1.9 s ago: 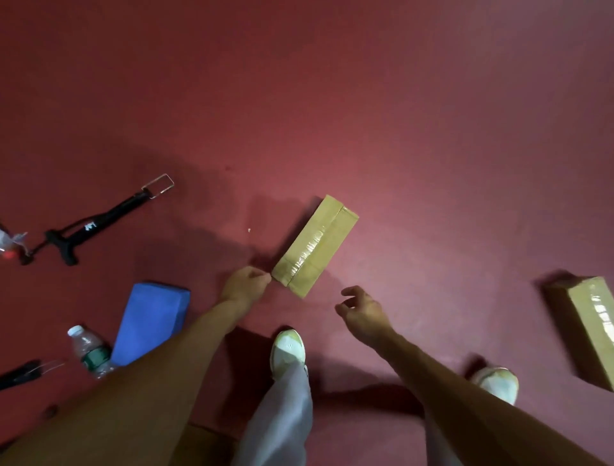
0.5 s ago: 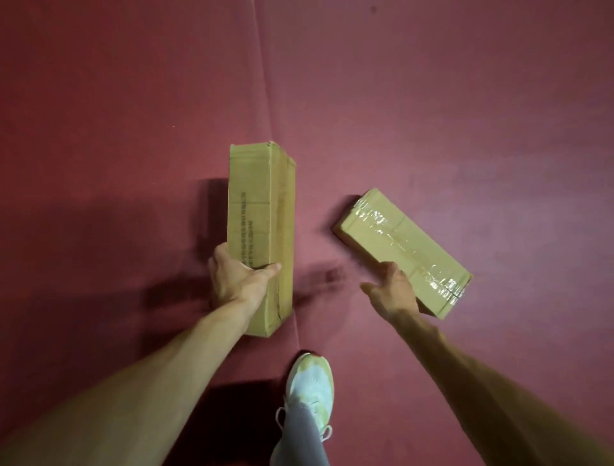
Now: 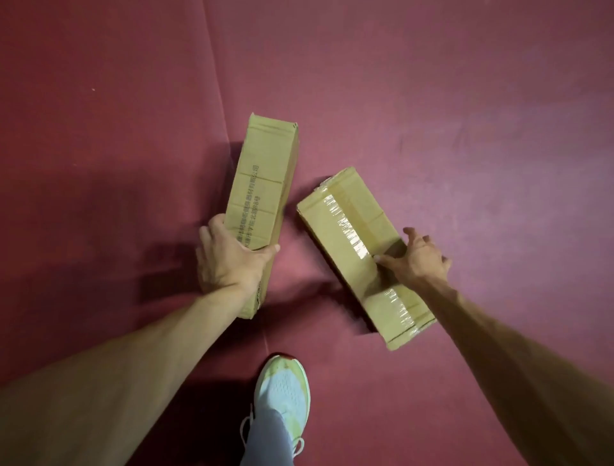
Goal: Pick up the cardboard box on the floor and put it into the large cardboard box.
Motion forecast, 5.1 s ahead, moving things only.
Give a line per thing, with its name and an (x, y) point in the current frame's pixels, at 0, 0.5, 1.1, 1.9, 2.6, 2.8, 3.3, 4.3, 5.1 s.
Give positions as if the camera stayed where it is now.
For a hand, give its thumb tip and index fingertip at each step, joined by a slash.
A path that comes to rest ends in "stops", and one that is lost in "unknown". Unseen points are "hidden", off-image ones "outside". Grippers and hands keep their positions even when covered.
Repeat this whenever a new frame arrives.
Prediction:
long narrow cardboard box: (261, 213) (227, 235) hidden hidden hidden hidden hidden hidden outside
long narrow cardboard box: (366, 258) (326, 264) hidden hidden hidden hidden hidden outside outside
left hand: (280, 242)/(227, 216) (255, 264)/(198, 241) unknown
right hand: (375, 255)/(402, 237) (345, 286)/(372, 268) unknown

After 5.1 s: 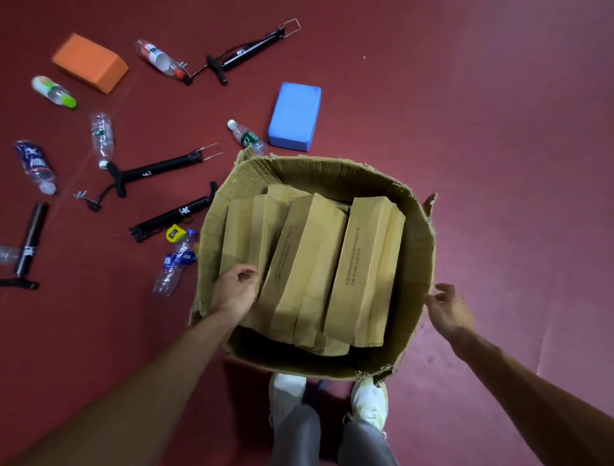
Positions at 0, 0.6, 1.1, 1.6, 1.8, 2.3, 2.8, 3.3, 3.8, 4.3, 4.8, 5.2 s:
long narrow cardboard box: (302, 269) (298, 267) (291, 279) outside hidden hidden hidden hidden hidden hidden hidden hidden
long narrow cardboard box: (366, 271) (366, 271) (375, 266) (326, 393) hidden hidden hidden hidden hidden hidden hidden hidden
large open cardboard box: (315, 267) (338, 268) (322, 260) (260, 297) (208, 374) outside hidden hidden hidden hidden hidden outside
left hand: (255, 276)/(258, 269) (210, 246)/(204, 250) (174, 269)/(181, 280) outside unknown
right hand: (425, 294)/(435, 288) (430, 282)/(434, 292) (445, 266)/(444, 269) (491, 300)/(472, 298) outside unknown

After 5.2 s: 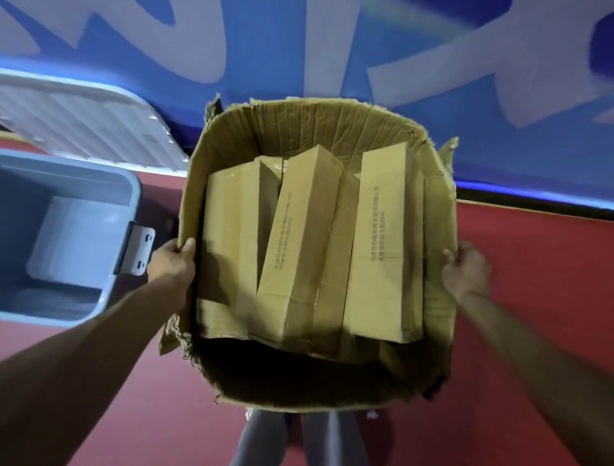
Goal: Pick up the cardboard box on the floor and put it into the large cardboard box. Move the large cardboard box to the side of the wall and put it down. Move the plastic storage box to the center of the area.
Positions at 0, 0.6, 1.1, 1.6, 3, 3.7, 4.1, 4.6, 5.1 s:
long narrow cardboard box: (305, 250) (287, 242) (287, 242) (287, 242) hidden hidden hidden hidden hidden
long narrow cardboard box: (386, 244) (349, 239) (349, 239) (349, 239) hidden hidden hidden hidden hidden
large open cardboard box: (317, 252) (310, 260) (336, 246) (336, 246) (336, 246) (336, 246) (336, 246) hidden hidden
gray-blue plastic storage box: (62, 237) (62, 237) (62, 237) (62, 237) (74, 229) outside outside hidden hidden
left hand: (188, 239)/(189, 246) (211, 245)/(208, 248) outside/(21, 225) unknown
right hand: (448, 253)/(447, 248) (410, 255)/(409, 247) (276, 211)/(289, 188) outside (87, 295)/(111, 296) outside/(20, 210) outside unknown

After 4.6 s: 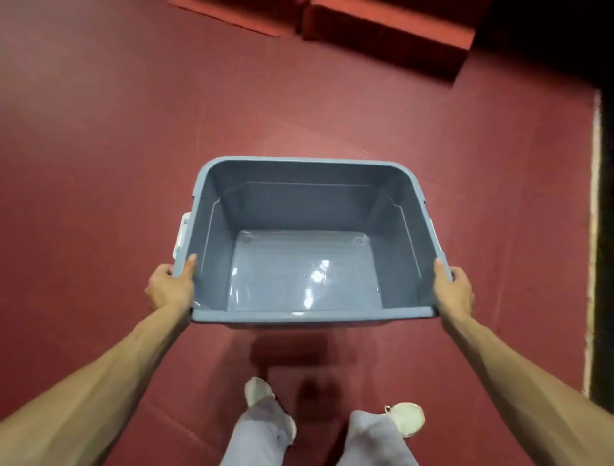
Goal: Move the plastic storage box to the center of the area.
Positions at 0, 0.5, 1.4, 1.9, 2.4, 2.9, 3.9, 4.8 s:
gray-blue plastic storage box: (309, 242) outside outside outside outside outside outside outside
left hand: (190, 253)/(185, 276) outside outside outside outside outside outside outside
right hand: (437, 262)/(435, 275) (55, 207)/(83, 208) outside outside outside outside outside outside

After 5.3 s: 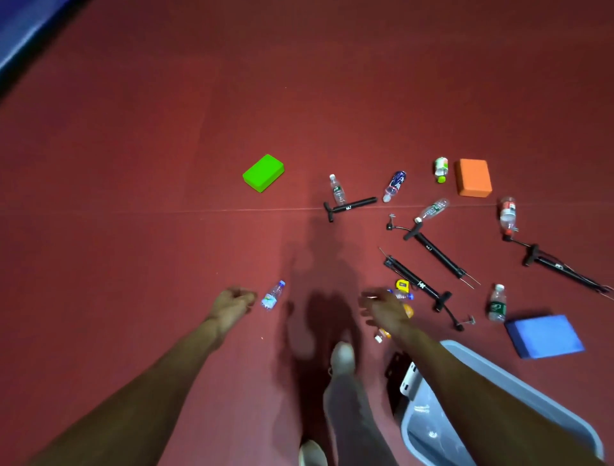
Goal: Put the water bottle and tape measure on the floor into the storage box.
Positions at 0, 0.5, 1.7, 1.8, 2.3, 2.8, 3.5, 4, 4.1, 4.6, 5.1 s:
small water bottle with light blue label: (273, 295) (273, 295) (326, 287) (338, 286) (358, 290) (369, 286) (446, 371) (427, 401) (428, 397) (421, 391) (421, 391)
bottle with orange label: (396, 322) (396, 322) (396, 322) (396, 322) (391, 323) (398, 305) (478, 413) (446, 413) (446, 410) (488, 425) (488, 425)
left hand: (252, 299)/(256, 299) (264, 256)/(260, 256) (328, 291)/(324, 284) (342, 290)/(336, 285) (362, 296)/(358, 286) (376, 290)/(370, 280) (462, 382)/(449, 371) (439, 409)/(428, 393) (442, 407)/(432, 390) (455, 314)/(454, 307) (391, 259)/(387, 256)
right hand: (359, 303)/(358, 299) (307, 263)/(306, 264) (348, 301)/(355, 306) (365, 308)/(377, 313) (375, 320)/(381, 328) (385, 307)/(396, 311) (466, 410)/(481, 415) (446, 423)/(458, 422) (450, 424)/(459, 423) (480, 352)/(484, 351) (410, 286)/(415, 288)

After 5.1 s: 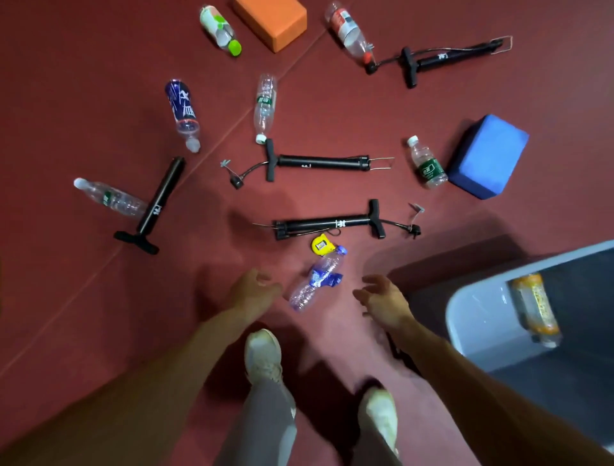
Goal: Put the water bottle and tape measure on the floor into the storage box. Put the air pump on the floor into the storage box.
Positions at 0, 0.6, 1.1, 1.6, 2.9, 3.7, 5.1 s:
clear water bottle with torn dark blue label: (318, 278) (323, 272) (280, 279) (287, 260) (492, 325) (482, 326) (482, 326)
yellow tape measure: (322, 245) (322, 245) (318, 246) (344, 254) (542, 315) (552, 307) (552, 307)
left hand: (287, 284)/(275, 277) (324, 290)/(307, 277) (275, 295)/(267, 282) (297, 273)/(288, 273) (515, 336)/(495, 336) outside (356, 133)/(354, 130)
right hand: (353, 294)/(358, 282) (329, 264)/(341, 255) (308, 250)/(326, 239) (337, 259)/(335, 256) (561, 324)/(573, 318) outside (412, 195)/(408, 195)

